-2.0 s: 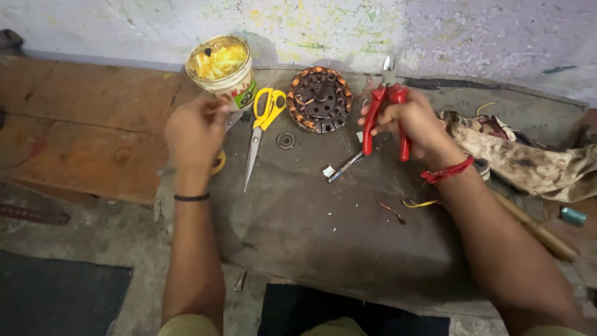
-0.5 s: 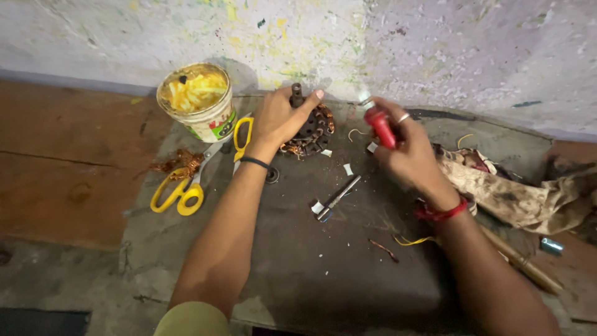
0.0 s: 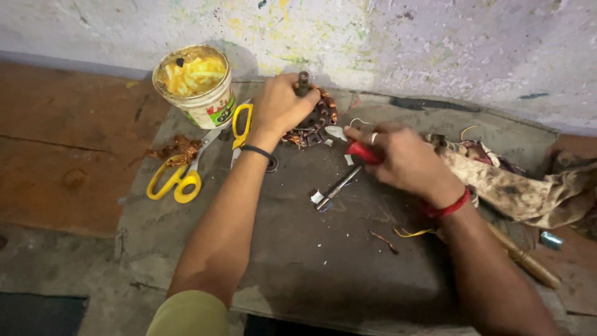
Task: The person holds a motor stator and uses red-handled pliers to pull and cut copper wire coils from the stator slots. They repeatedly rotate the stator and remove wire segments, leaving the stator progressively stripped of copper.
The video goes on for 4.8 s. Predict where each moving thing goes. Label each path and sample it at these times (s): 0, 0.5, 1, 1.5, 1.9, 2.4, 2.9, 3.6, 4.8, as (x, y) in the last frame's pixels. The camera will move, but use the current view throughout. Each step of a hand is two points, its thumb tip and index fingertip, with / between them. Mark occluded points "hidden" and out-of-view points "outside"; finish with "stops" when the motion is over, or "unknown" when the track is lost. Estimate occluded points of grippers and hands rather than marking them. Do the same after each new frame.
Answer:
motor stator with copper coils: (309, 118) (313, 117) (315, 119) (329, 140) (333, 144) (330, 144) (326, 145) (322, 147) (320, 147)
red-handled pliers: (362, 148) (369, 149) (437, 190) stops
thin metal rod: (340, 187) (340, 187) (343, 198) (383, 163) (431, 121) (402, 155) (379, 154) (375, 161) (374, 155)
left hand: (314, 89)/(305, 91) (322, 88)/(309, 91) (321, 95)/(315, 87) (339, 112)/(337, 108) (340, 116)/(328, 108) (339, 114)/(330, 98) (336, 117)/(326, 100) (328, 119)/(319, 108) (321, 117)/(312, 114)
right hand: (367, 169)/(343, 128) (368, 156)/(366, 140) (370, 190)/(351, 183) (381, 165)/(377, 154) (407, 134)/(409, 126) (379, 148)/(373, 145) (370, 151)/(368, 148) (361, 158)/(362, 161) (363, 157)/(360, 152)

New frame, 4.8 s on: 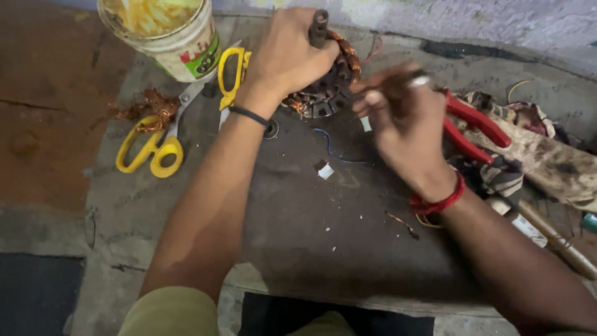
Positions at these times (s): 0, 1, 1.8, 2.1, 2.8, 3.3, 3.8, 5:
thin metal rod: (392, 85) (407, 108) (408, 116) (398, 94) (405, 75) (396, 82) (393, 76) (385, 73)
left hand: (327, 39)/(315, 36) (321, 22)/(331, 41) (315, 23)/(339, 40) (323, 24)/(333, 41) (333, 29)/(318, 35) (345, 32)/(329, 27) (336, 34)/(318, 33) (334, 35)/(320, 31)
right hand: (376, 89)/(375, 82) (396, 107)/(409, 96) (380, 101)/(384, 90) (384, 95)/(387, 82) (401, 66)/(401, 54) (377, 78)/(380, 78) (372, 81)/(417, 32) (381, 72)/(417, 47)

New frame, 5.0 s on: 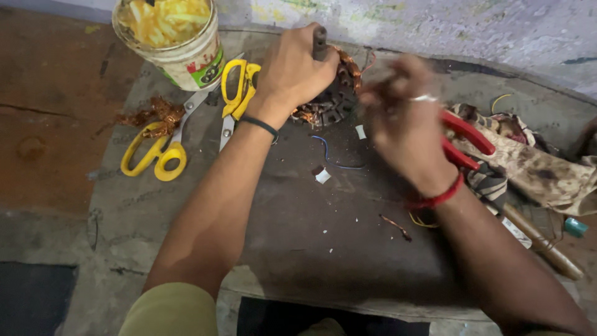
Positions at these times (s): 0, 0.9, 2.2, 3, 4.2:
thin metal rod: (384, 88) (387, 83) (407, 96) (371, 86) (358, 87)
left hand: (334, 51)/(321, 47) (331, 50)/(320, 51) (327, 53)/(317, 49) (339, 62)/(325, 48) (338, 55)/(322, 47)
right hand: (380, 86)/(414, 65) (374, 95)/(398, 67) (378, 95)/(407, 73) (364, 98)/(385, 61) (361, 103)/(385, 63)

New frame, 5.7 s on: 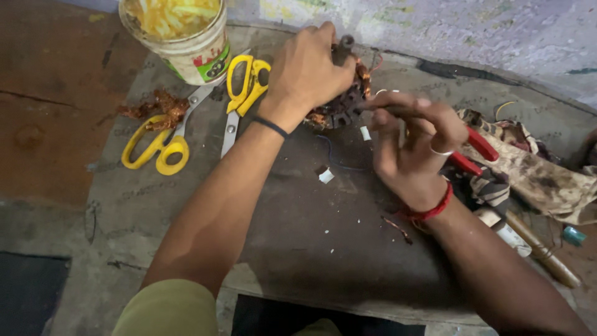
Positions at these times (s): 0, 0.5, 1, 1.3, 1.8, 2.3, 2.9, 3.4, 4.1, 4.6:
thin metal rod: (401, 111) (384, 112) (413, 96) (413, 98) (415, 90) (408, 93) (395, 90) (395, 97) (395, 101) (420, 97)
left hand: (349, 55)/(328, 44) (348, 55)/(326, 43) (342, 53)/(325, 46) (341, 52)/(325, 49) (335, 46)/(330, 38) (337, 52)/(328, 47) (342, 56)/(325, 46) (341, 54)/(325, 46) stops
right hand: (371, 108)/(400, 90) (365, 108)/(388, 94) (386, 94)/(420, 80) (383, 98)/(414, 81) (395, 88)/(428, 76) (389, 92)/(415, 78) (384, 96)/(406, 74) (378, 102)/(397, 82) (392, 92)/(427, 58) (418, 82)/(420, 64)

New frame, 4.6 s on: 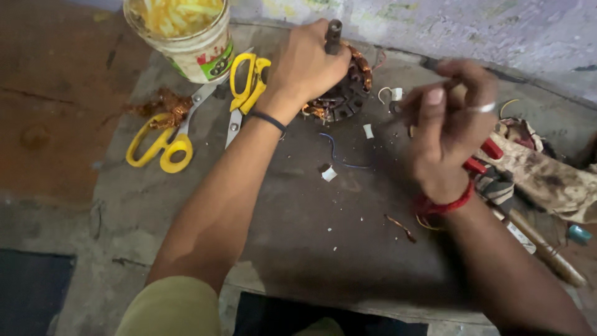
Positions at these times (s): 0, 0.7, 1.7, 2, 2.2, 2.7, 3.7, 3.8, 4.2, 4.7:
motor stator with copper coils: (336, 84) (319, 74) (310, 35) (323, 60) (323, 69) (331, 72) (334, 72) (334, 71) (335, 69) (341, 66)
red-handled pliers: (480, 153) hidden (431, 66) (419, 83) (421, 72) (414, 86) (462, 79) (449, 76) (402, 100) (424, 81)
thin metal rod: (427, 96) (373, 140) stops
left hand: (344, 50)/(330, 44) (341, 30)/(319, 23) (298, 0)/outside (322, 35)/(322, 13) (334, 46)/(331, 13) (345, 33)/(330, 30) (350, 38)/(331, 33) (350, 41)/(333, 38) (350, 38)/(334, 32) (353, 35)/(338, 34)
right hand: (425, 80)/(427, 62) (403, 102)/(413, 91) (446, 78)/(418, 71) (435, 112)/(403, 91) (429, 109)/(401, 77) (437, 111)/(424, 60) (482, 68)/(464, 58) (446, 91)/(432, 63) (414, 124)/(401, 116) (428, 104)/(422, 48)

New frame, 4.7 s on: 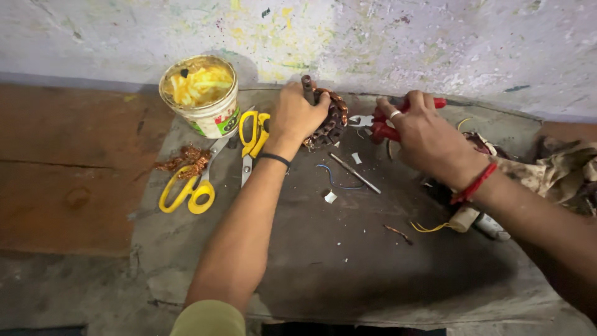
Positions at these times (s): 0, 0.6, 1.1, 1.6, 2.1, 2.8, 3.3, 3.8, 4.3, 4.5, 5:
motor stator with copper coils: (319, 119) (324, 121) (325, 123) (327, 122) (330, 122) (330, 120) (334, 123) (330, 120) (332, 120) stops
red-handled pliers: (389, 122) (391, 127) (388, 130) (385, 140) (391, 136) (388, 123) (393, 139) (386, 122) (389, 134) (390, 138) (387, 127)
left hand: (325, 94)/(313, 94) (331, 93)/(321, 94) (330, 95)/(320, 95) (335, 99)/(323, 90) (337, 99)/(324, 90) (331, 96)/(326, 91) (341, 100)/(328, 89) (327, 96)/(322, 99) (334, 94)/(329, 90) (333, 96)/(331, 91) (332, 93)/(326, 96)
right hand: (396, 140)/(382, 98) (407, 149)/(386, 102) (391, 149)/(391, 116) (391, 144)/(392, 146) (388, 148)/(393, 129) (398, 147)/(394, 120) (402, 151)/(403, 149) (393, 145)/(379, 125) (402, 145)/(394, 141) (402, 151)/(393, 150) (403, 136)/(397, 135)

